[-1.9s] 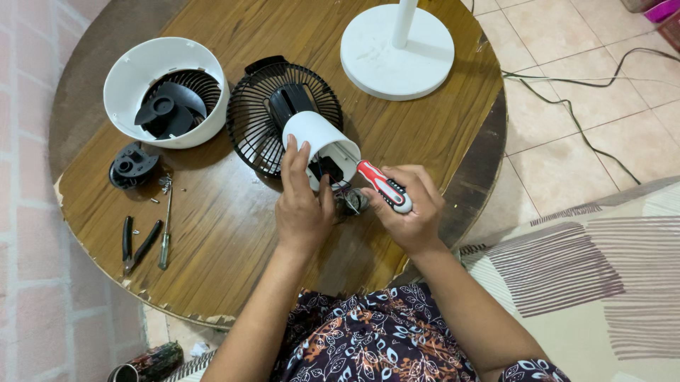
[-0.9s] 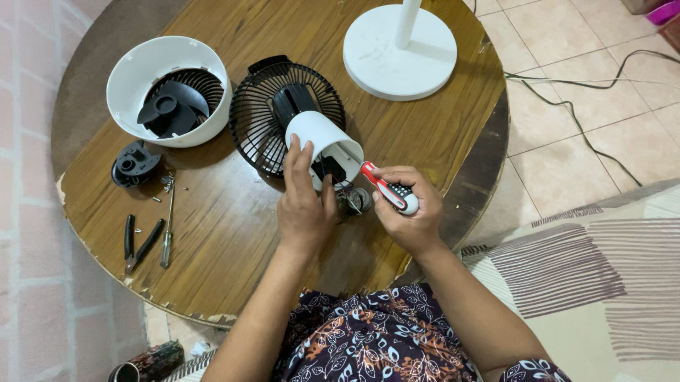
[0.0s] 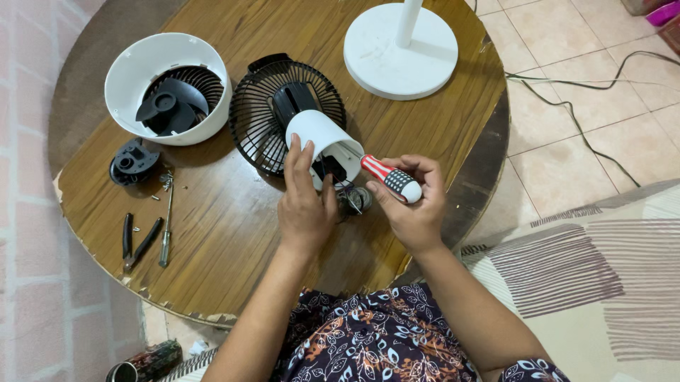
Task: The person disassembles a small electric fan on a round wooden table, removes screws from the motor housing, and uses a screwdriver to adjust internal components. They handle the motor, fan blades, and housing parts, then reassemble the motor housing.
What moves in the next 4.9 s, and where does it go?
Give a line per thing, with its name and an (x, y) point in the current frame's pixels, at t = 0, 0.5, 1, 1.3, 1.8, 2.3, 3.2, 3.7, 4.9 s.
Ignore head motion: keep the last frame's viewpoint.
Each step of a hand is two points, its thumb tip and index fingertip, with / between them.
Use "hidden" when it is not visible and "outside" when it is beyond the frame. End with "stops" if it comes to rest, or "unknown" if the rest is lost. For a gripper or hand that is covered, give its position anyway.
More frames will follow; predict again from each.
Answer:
screwdriver with stars-and-stripes handle: (380, 172) (382, 183) (380, 181) (404, 183) (408, 186) (427, 159) (397, 142) (393, 141) (397, 148)
black fan grille with white motor housing: (300, 121) (299, 121) (300, 123) (298, 124) (293, 124) (294, 122) (296, 117) (294, 108) (293, 114)
left hand: (328, 176)/(306, 144) (328, 179)/(306, 143) (328, 178)/(306, 145) (308, 180)/(293, 144) (293, 178)/(273, 161) (302, 187)/(276, 159) (295, 185)/(271, 156) (289, 176)/(283, 160) (157, 252)/(156, 241)
right hand: (373, 185)/(401, 162) (378, 195)/(397, 186) (378, 194)/(396, 187) (406, 186)/(440, 177) (420, 187)/(452, 172) (452, 157)/(462, 152) (391, 163)/(398, 144) (381, 168)/(383, 154) (218, 251)/(214, 243)

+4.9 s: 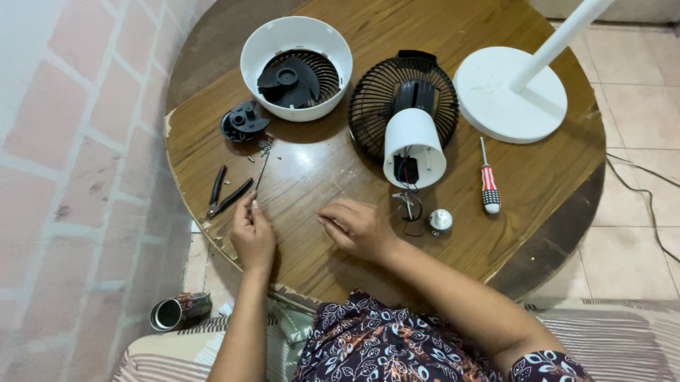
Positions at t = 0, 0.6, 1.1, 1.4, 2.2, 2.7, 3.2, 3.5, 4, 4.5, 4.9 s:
black fan grille with white motor housing: (409, 117) (409, 117) (409, 117) (409, 117) (409, 117) (409, 117) (417, 106) (418, 98) (413, 95) stops
flat black plastic mounting plate: (246, 118) (246, 118) (251, 121) (263, 126) (338, 211) (383, 202) (388, 170) (389, 164) (359, 187) (362, 194) (340, 192)
small round silver motor: (440, 221) (440, 221) (440, 221) (440, 221) (440, 221) (440, 221) (440, 221) (440, 221) (441, 222) (402, 225) (380, 212)
left hand: (255, 204)/(255, 193) (254, 198)/(244, 179) (260, 201)/(251, 183) (265, 200)/(252, 181) (337, 217)/(337, 206) (380, 207)/(385, 199) (387, 178)/(392, 168) (389, 171)/(395, 163) (360, 199)/(360, 200) (360, 204)/(363, 205) (342, 208)/(342, 210)
right hand: (323, 221)/(323, 213) (267, 161)/(265, 144) (265, 154)/(263, 129) (275, 160)/(273, 135) (363, 225)/(354, 216) (444, 204)/(444, 188) (440, 192)/(446, 168) (443, 190)/(449, 165) (441, 241)/(445, 211) (409, 227)/(399, 210) (379, 218)/(382, 203)

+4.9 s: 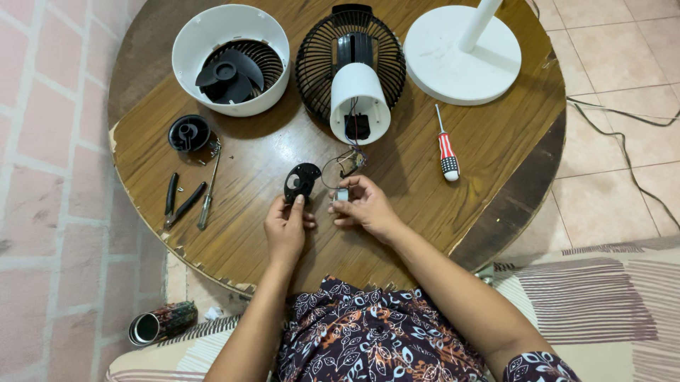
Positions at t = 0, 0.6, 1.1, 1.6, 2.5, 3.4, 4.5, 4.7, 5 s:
flat black plastic mounting plate: (302, 181) (294, 189) (293, 190) (295, 190) (296, 192) (304, 193) stops
small round silver motor: (341, 196) (306, 192) (304, 194) (306, 196) (318, 193) (306, 197) (306, 202) (305, 204) (302, 206)
left hand: (300, 197)/(303, 199) (296, 207)/(284, 195) (298, 210)/(291, 197) (287, 210)/(289, 191) (284, 209)/(286, 192) (292, 210)/(299, 198) (295, 215)/(296, 195) (293, 210)/(296, 197) (289, 209)/(292, 194)
right hand: (338, 202)/(342, 186) (300, 207)/(309, 182) (307, 211)/(309, 176) (311, 211)/(310, 182) (313, 211)/(323, 178) (311, 212)/(314, 181) (313, 214)/(312, 187) (311, 216)/(314, 193) (312, 215)/(312, 193)

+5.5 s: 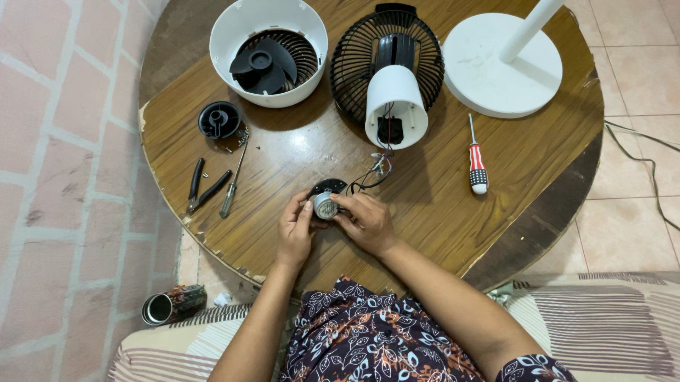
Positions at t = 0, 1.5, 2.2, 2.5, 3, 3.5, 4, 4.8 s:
small round silver motor: (325, 206) (326, 189) (321, 187) stops
left hand: (308, 204)/(315, 192) (319, 200)/(315, 185) (270, 198)/(272, 191) (224, 201)/(223, 193) (234, 199)/(232, 187) (234, 197)/(233, 185) (242, 201)/(241, 190) (372, 207)/(379, 209)
right hand: (333, 216)/(334, 195) (335, 204)/(338, 183) (335, 208)/(343, 205) (312, 210)/(319, 209) (264, 168)/(262, 160) (262, 151)/(268, 150) (265, 169)/(273, 164) (379, 212)/(386, 208)

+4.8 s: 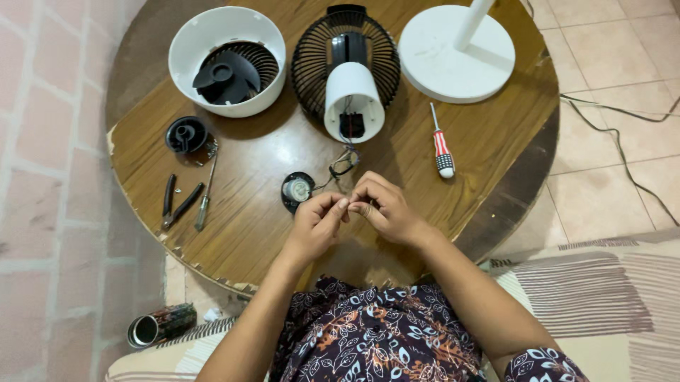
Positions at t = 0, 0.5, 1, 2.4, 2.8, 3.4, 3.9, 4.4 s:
screwdriver with stars-and-stripes handle: (441, 144) (441, 144) (436, 145) (333, 201) (330, 202) (329, 203) (350, 184) (347, 189)
flat black plastic mounting plate: (297, 192) (297, 192) (297, 192) (297, 192) (297, 192) (297, 192) (290, 193) (284, 186)
tiny silver screw: (348, 203) hidden hidden (269, 190) (269, 191) (277, 191) (291, 162) (290, 172)
left hand: (344, 203)/(351, 205) (371, 196)/(374, 198) (356, 192)/(361, 191) (260, 186)/(268, 191) (261, 188)/(271, 192) (270, 188)/(274, 188) (281, 190)/(254, 176) (293, 188)/(276, 175)
right hand: (350, 207)/(356, 202) (405, 179)/(419, 173) (427, 161)/(442, 145) (344, 213)/(350, 197) (343, 214)/(348, 199) (340, 215)/(347, 200) (358, 195)/(368, 182) (357, 200)/(365, 186)

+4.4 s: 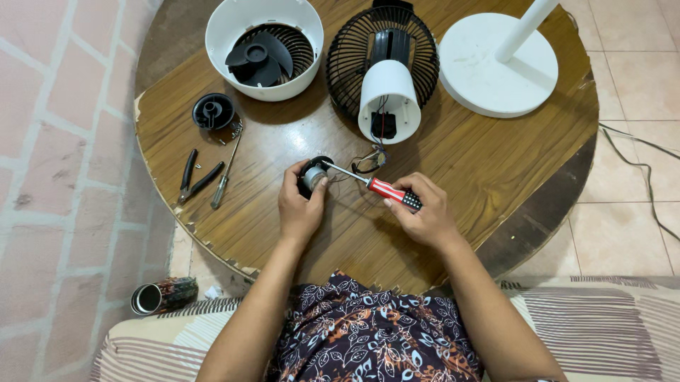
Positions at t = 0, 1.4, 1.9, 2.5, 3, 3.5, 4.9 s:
screwdriver with stars-and-stripes handle: (379, 188) (371, 196) (366, 203) stops
tiny silver screw: (324, 162) (319, 172) (320, 174) (319, 175) (322, 176) (321, 176) hidden
right hand: (388, 201)/(398, 188) (379, 206)/(386, 202) (373, 201)/(366, 198) (376, 215)/(375, 195) (376, 218)/(372, 197) (375, 218)/(372, 197) (371, 211)/(370, 193)

